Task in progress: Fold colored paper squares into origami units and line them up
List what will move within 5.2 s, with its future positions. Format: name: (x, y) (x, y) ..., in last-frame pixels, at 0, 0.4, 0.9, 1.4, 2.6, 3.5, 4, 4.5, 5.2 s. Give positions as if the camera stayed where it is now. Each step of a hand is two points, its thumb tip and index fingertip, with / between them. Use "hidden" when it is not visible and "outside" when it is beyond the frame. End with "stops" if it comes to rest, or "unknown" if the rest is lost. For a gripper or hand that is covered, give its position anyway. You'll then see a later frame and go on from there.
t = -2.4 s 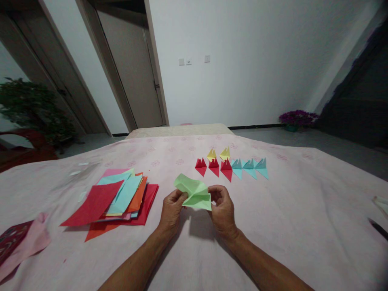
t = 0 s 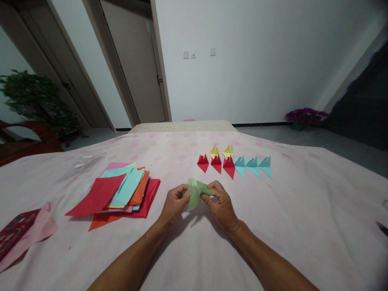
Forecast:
light green origami paper: (196, 192) (198, 191) (197, 191) (197, 191) (204, 189) (195, 187) (195, 188) (197, 191) (200, 192)
left hand: (194, 191)/(195, 195) (195, 191)/(194, 192) (197, 194)/(193, 191) (197, 192)/(192, 180) (200, 208)/(198, 191) (192, 191)/(196, 186) (191, 190)/(198, 187) (194, 191)/(200, 191) (195, 191)/(200, 194)
right hand: (203, 194)/(203, 197) (201, 194)/(200, 192) (200, 194)/(200, 193) (201, 194)/(206, 190) (208, 188)/(209, 193) (203, 195)/(206, 182) (200, 197)/(202, 193) (198, 204)/(202, 201) (198, 202)/(198, 197)

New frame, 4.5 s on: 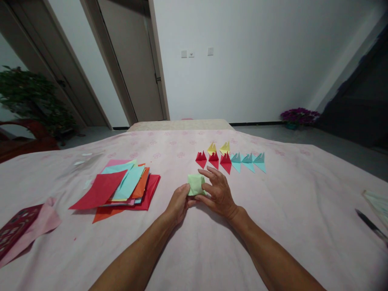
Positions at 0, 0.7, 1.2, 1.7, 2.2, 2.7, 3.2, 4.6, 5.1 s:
light green origami paper: (196, 184) (198, 185) (198, 184) (196, 182) (198, 179) (197, 177) (196, 175) (204, 181) (199, 179)
left hand: (194, 184)/(198, 185) (194, 184)/(199, 187) (197, 186)/(199, 187) (193, 183)/(195, 183) (197, 186)/(198, 183) (194, 183)/(196, 188) (198, 185)/(194, 186) (195, 187)/(198, 195) (195, 185)/(195, 186)
right hand: (197, 196)/(201, 193) (197, 194)/(197, 189) (196, 194)/(198, 191) (200, 187)/(202, 190) (202, 186)/(200, 186) (202, 182)/(202, 185) (204, 179)/(207, 179) (200, 189)/(202, 193) (200, 184)/(201, 189)

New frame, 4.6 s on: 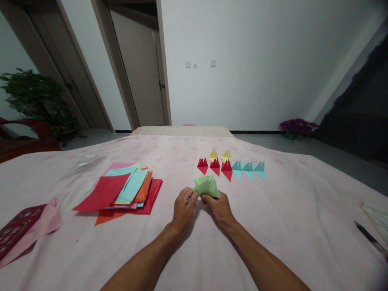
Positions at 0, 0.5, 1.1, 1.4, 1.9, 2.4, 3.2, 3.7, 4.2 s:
light green origami paper: (206, 187) (201, 185) (203, 188) (204, 188) (197, 186) (197, 188) (196, 191) (198, 193) (200, 194)
left hand: (197, 192)/(200, 200) (197, 191)/(197, 191) (199, 191)/(195, 187) (198, 193)/(200, 192) (197, 191)/(198, 190) (199, 192)/(197, 189) (202, 197)/(199, 191) (202, 200)/(198, 194) (202, 202)/(199, 197)
right hand: (202, 194)/(204, 199) (203, 190)/(203, 195) (200, 195)/(201, 187) (202, 194)/(204, 186) (210, 194)/(211, 179) (210, 192)/(207, 189) (206, 196)/(209, 197) (205, 192)/(208, 192) (205, 191)/(208, 188)

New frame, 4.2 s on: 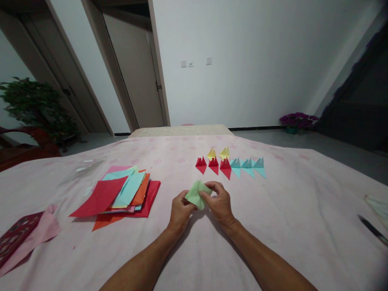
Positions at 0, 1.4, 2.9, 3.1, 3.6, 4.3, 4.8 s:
light green origami paper: (197, 194) (194, 189) (194, 187) (193, 186) (197, 186) (191, 187) (194, 190)
left hand: (200, 202)/(197, 197) (189, 188)/(193, 188) (194, 192)/(199, 198) (191, 191)/(196, 197) (194, 192)/(192, 184) (188, 187)/(190, 190) (195, 190)/(197, 195)
right hand: (203, 191)/(205, 188) (203, 195)/(199, 195) (202, 197)/(196, 186) (197, 196)/(198, 190) (202, 190)/(203, 191) (198, 197)/(199, 193) (199, 194)/(199, 194)

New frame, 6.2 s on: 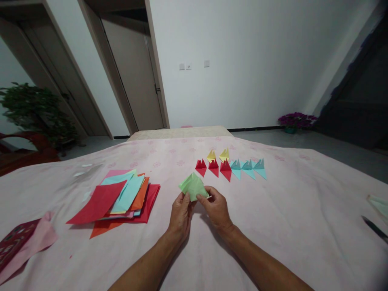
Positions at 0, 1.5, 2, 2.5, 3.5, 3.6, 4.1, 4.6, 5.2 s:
light green origami paper: (193, 187) (198, 195) (198, 190) (197, 191) (198, 191) (198, 192) (199, 196) (198, 199) (200, 200)
left hand: (191, 192)/(193, 187) (189, 191)/(192, 196) (192, 196)/(188, 191) (195, 199)/(194, 196) (195, 197)/(197, 195) (196, 197)/(197, 196) (193, 195)/(196, 195) (190, 195)/(196, 194) (193, 195)/(197, 198)

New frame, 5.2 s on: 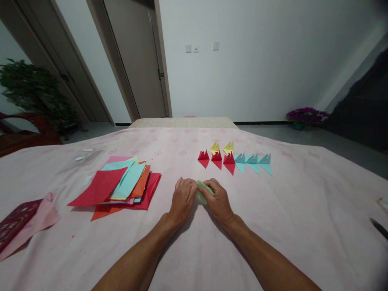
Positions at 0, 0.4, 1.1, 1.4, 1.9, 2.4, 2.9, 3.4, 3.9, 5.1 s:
light green origami paper: (202, 192) (206, 187) (205, 188) (203, 191) (201, 191) (201, 190) (195, 186) (189, 185) (195, 192) (201, 178)
left hand: (195, 186)/(200, 190) (206, 193)/(202, 184) (200, 186)/(202, 192) (203, 184)/(201, 191) (183, 175)/(192, 190) (196, 181)/(197, 187) (185, 180)/(188, 188) (181, 176)/(182, 188) (189, 180)/(188, 192) (200, 186)/(199, 196)
right hand: (201, 186)/(201, 189) (211, 180)/(211, 182) (211, 180)/(210, 184) (207, 184)/(208, 187) (207, 182)/(208, 187) (205, 182)/(205, 184) (191, 193)/(194, 198) (208, 183)/(203, 187) (217, 174)/(212, 182) (205, 181)/(205, 183)

